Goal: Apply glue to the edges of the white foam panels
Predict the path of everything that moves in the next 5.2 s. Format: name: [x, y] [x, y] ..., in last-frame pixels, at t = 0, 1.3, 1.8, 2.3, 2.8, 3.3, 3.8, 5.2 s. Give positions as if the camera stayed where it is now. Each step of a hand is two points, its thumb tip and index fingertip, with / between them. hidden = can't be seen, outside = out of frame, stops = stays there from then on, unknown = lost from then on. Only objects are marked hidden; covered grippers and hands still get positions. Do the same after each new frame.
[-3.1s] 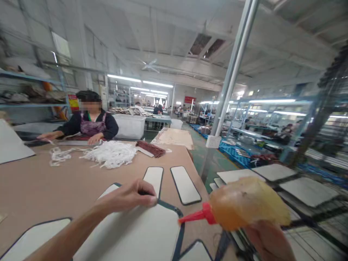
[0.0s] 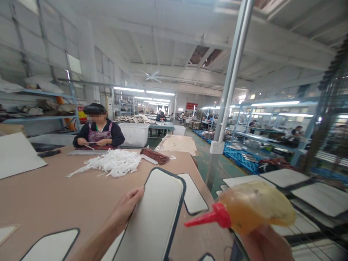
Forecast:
glue squeeze bottle with red nozzle: [251, 207] [225, 188] [225, 197] [222, 206] [221, 214] [224, 224] [229, 231] [243, 260]
white foam panel with dark trim: [152, 221] hidden hidden [158, 239] [155, 245] [152, 249] [150, 249] outside
right hand: [253, 217]/[245, 204] [232, 198]/[230, 178] [232, 206]/[231, 187] [229, 217]/[227, 194] [226, 225]/[226, 199] [231, 236]/[227, 204] [237, 243]/[229, 208] [261, 255]/[240, 216]

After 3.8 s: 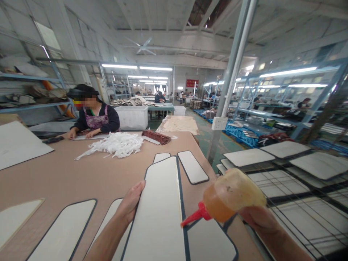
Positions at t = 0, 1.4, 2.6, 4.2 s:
glue squeeze bottle with red nozzle: [230, 196] [243, 218] [244, 221] [216, 213]
white foam panel with dark trim: [158, 212] [153, 221] [149, 220] [143, 177]
left hand: [151, 182]/[151, 185] [142, 181]/[145, 180] [135, 182]/[140, 179] [120, 182]/[123, 183]
right hand: [238, 206]/[231, 176] [261, 214]/[241, 183] [256, 220]/[243, 186] [225, 207]/[216, 202]

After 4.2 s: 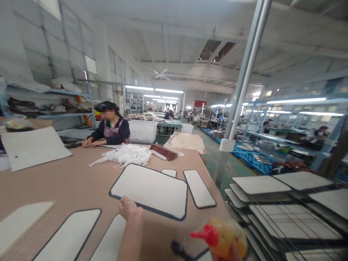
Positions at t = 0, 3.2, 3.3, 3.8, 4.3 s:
glue squeeze bottle with red nozzle: [224, 238] [242, 200] [243, 203] [246, 209] hidden
white foam panel with dark trim: [150, 191] hidden hidden [142, 228] [142, 229]
right hand: [234, 232]/[224, 226] [247, 207]/[239, 195] [247, 209]/[240, 196] [246, 215]/[242, 200] unknown

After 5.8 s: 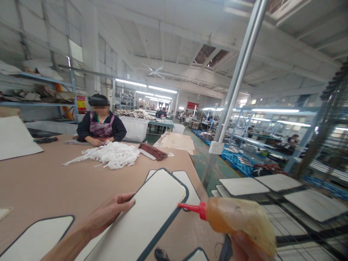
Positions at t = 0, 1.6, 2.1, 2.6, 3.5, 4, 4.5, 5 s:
glue squeeze bottle with red nozzle: [237, 220] hidden hidden [227, 216] [221, 201] [218, 193] [207, 229] [206, 229]
white foam panel with dark trim: [141, 221] [129, 233] [130, 232] [133, 220] [138, 209] [141, 212] [133, 225] [128, 226]
left hand: [138, 202]/[147, 195] [140, 196]/[144, 199] [140, 190]/[142, 193] [138, 185]/[140, 187] [139, 188]/[141, 189] [141, 191]/[144, 190] [139, 188]/[140, 188] [132, 186]/[132, 187]

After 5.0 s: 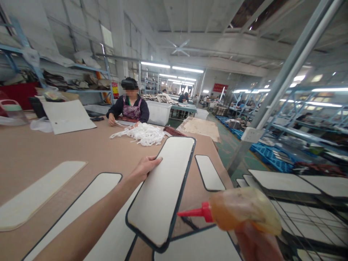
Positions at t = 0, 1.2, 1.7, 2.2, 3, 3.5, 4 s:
glue squeeze bottle with red nozzle: [241, 210] [220, 178] [238, 183] [219, 206] [211, 193] [204, 191] [202, 201]
white foam panel with dark trim: [163, 190] [173, 191] [179, 185] [183, 181] [175, 192] stops
left hand: [165, 160]/[164, 161] [174, 176]/[175, 167] unknown
right hand: [241, 217]/[239, 200] [222, 186]/[229, 176] [236, 184]/[238, 177] [225, 207]/[227, 192] [213, 197]/[217, 182] [207, 193]/[211, 179] [206, 199]/[209, 186]

